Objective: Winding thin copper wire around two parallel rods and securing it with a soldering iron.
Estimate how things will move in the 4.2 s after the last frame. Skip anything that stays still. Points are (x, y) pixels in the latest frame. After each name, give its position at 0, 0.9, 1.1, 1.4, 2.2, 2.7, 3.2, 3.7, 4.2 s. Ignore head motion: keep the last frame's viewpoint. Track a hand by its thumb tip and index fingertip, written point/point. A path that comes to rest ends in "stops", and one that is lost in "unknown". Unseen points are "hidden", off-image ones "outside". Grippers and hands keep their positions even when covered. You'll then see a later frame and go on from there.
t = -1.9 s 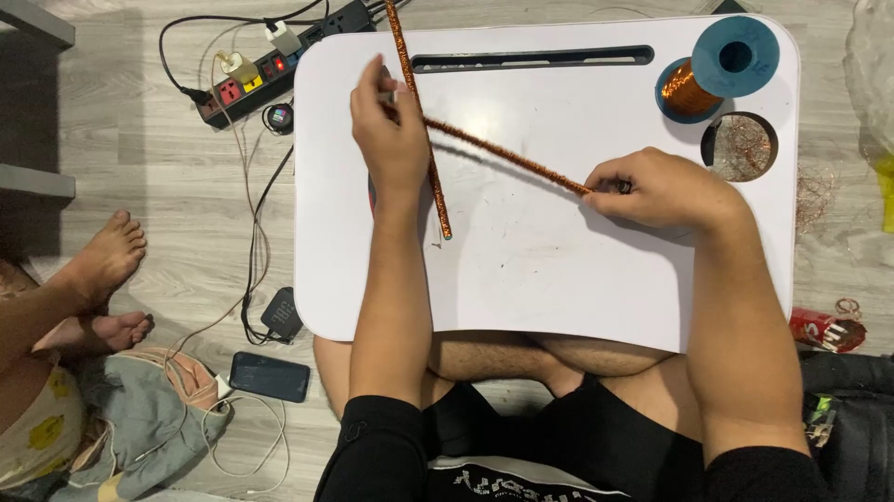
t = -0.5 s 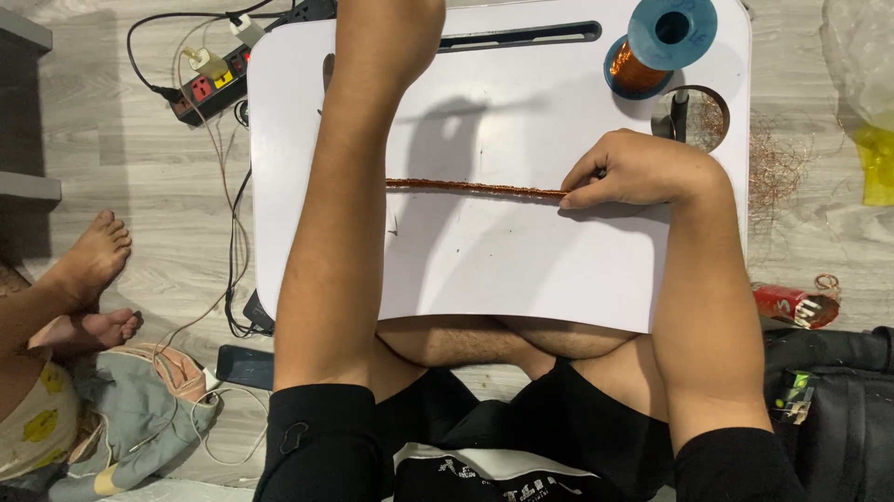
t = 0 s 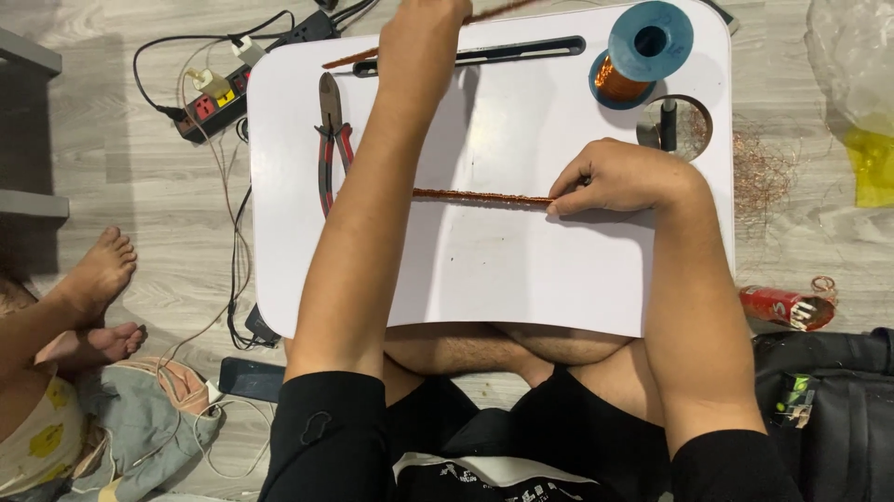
copper wire-wrapped rod: (472, 18) (499, 50) (497, 52) (494, 54) (479, 56) (482, 57) (483, 58) (490, 56) (473, 48)
left hand: (449, 23)/(454, 19) (471, 55)/(479, 47) (469, 61)/(477, 55) (468, 77)/(482, 60) (358, 67)/(350, 63) (360, 67)/(343, 61) (375, 47)/(336, 61) (370, 45)/(345, 56) (344, 25)/(350, 49)

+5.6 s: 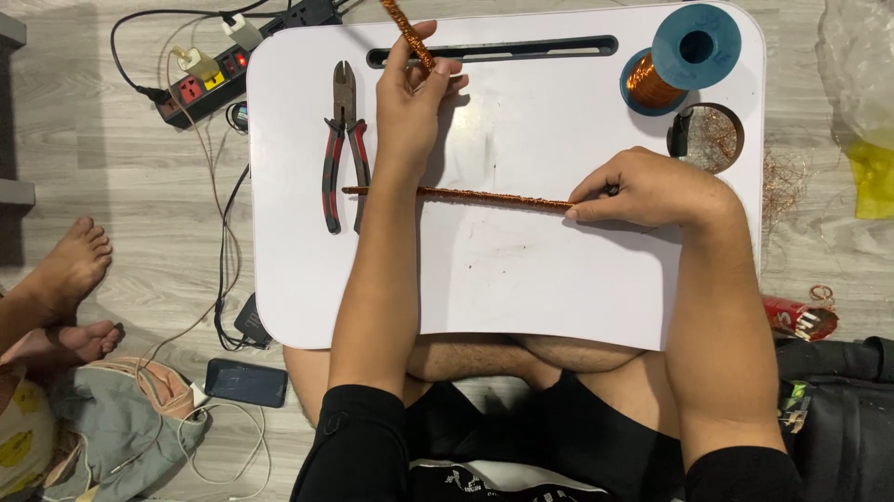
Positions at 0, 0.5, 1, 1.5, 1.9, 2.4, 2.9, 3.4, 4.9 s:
copper wire-wrapped rod: (401, 22) (448, 15) (453, 25) (471, 33) (269, 71) (458, 39) (345, 62) (216, 89) (409, 60)
left hand: (443, 68)/(431, 24) (437, 62)/(445, 48) (434, 98)/(440, 112) (393, 106)/(410, 81) (364, 84)/(392, 71) (401, 116)/(413, 67) (390, 87)/(406, 68) (346, 80)/(377, 53) (398, 132)/(404, 52)

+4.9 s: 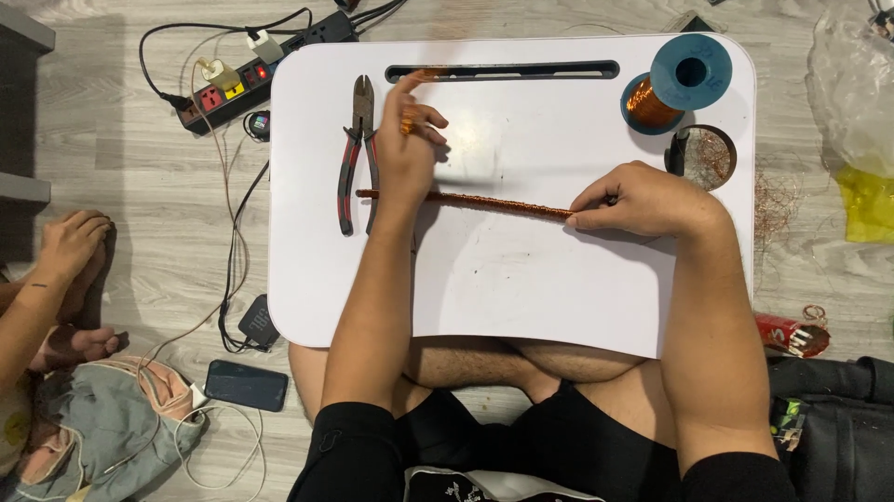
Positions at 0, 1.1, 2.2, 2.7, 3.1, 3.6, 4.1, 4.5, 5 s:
copper wire-wrapped rod: (426, 78) (302, 149) (520, 92) (288, 85) (523, 95) (291, 85) (590, 122) (293, 130) (581, 140)
left hand: (412, 143)/(421, 71) (325, 102)/(378, 80) (454, 142)/(463, 113) (357, 92)/(411, 82) (451, 142)/(460, 90) (359, 92)/(406, 78) (462, 145)/(475, 122) (354, 93)/(401, 93) (454, 146)/(464, 127)

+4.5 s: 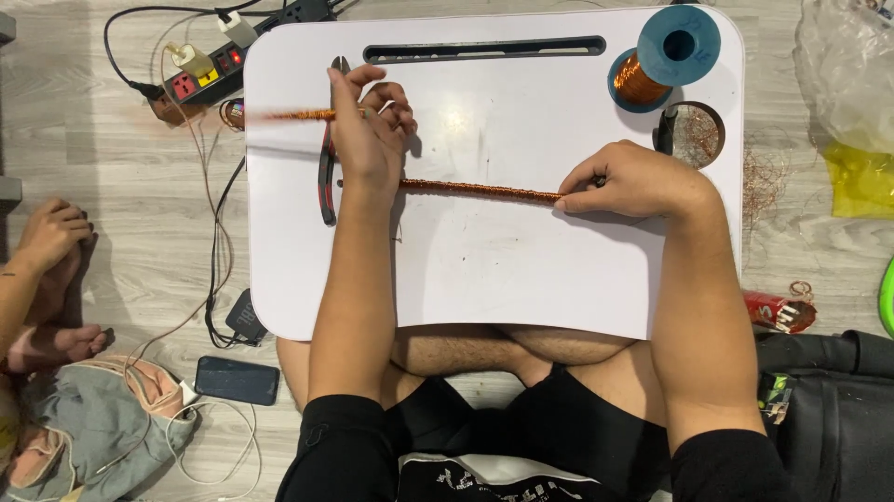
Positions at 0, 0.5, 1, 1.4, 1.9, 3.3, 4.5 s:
copper wire-wrapped rod: (265, 116) (569, 119) (521, 92) (513, 84) (501, 65) (217, 101) (563, 122)
left hand: (328, 74)/(379, 73) (438, 129)/(448, 108) (401, 88)/(424, 87) (394, 87)/(417, 87) (378, 78)/(410, 86) (331, 76)/(392, 68) (432, 141)/(460, 106)

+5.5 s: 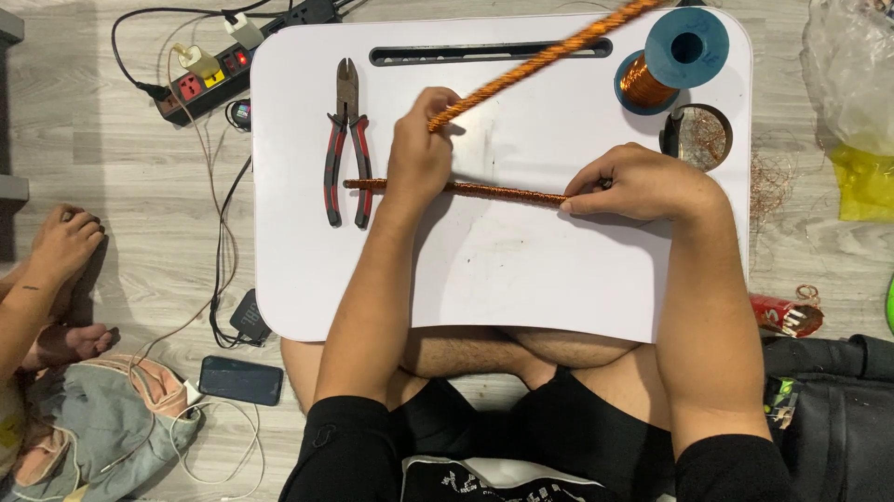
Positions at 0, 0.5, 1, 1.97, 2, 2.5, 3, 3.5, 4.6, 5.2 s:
copper wire-wrapped rod: (545, 57) (249, 112) (544, 67) (259, 129) (261, 129) (245, 125) (248, 11) (568, 101) (655, 87) (321, 54)
copper wire-wrapped rod: (465, 188) (466, 189) (465, 188) (457, 201) (456, 201) (450, 202) (449, 198) (453, 193) (465, 195) (436, 200)
left hand: (435, 140)/(460, 102) (338, 84)/(405, 81) (438, 124)/(457, 117) (364, 89)/(431, 115) (365, 90)/(431, 116) (361, 92)/(429, 116) (418, 97)/(444, 131) (446, 124)/(463, 128) (446, 137)/(470, 122) (441, 94)/(508, 104)
right hand: (567, 210)/(576, 203) (568, 212)/(572, 205) (571, 213)/(568, 204) (566, 224)/(560, 217) (566, 225)/(560, 217) (565, 225)/(560, 220) (563, 220)/(555, 213) (555, 214)/(557, 204) (563, 213)/(562, 206) (561, 220)/(558, 212)

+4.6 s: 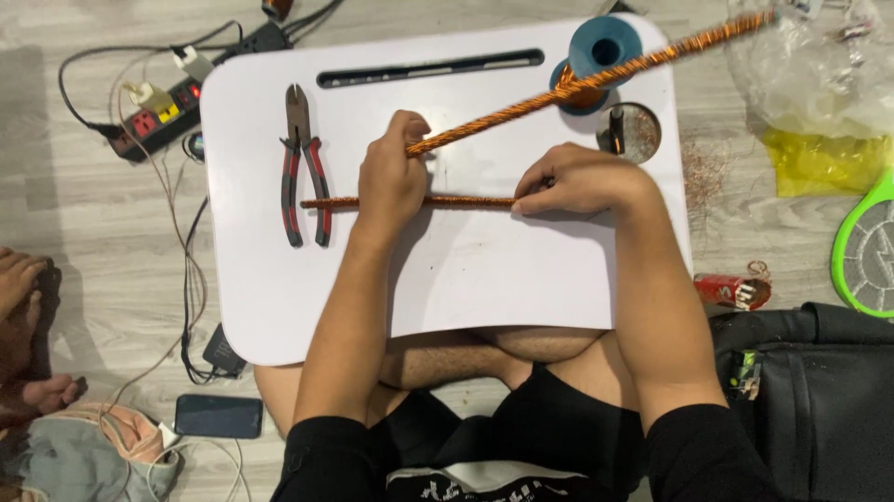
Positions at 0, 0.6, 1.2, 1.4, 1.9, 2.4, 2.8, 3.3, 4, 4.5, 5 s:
copper wire-wrapped rod: (587, 84) (272, 77) (594, 146) (541, 48) (436, 77) (331, 105) (520, 65) (341, 109) (570, 72) (619, 90) (305, 124)
copper wire-wrapped rod: (427, 201) (400, 208) (406, 208) (408, 208) (409, 203) (403, 205) (414, 204) (403, 206) (415, 203) (415, 203) (396, 205)
left hand: (403, 147)/(424, 131) (392, 106)/(457, 111) (478, 132)/(484, 137) (460, 144)/(473, 115) (461, 110)/(484, 130) (416, 104)/(481, 115) (468, 131)/(490, 129) (419, 104)/(478, 115) (466, 153)/(495, 113) (485, 147)/(501, 128) (387, 100)/(449, 98)

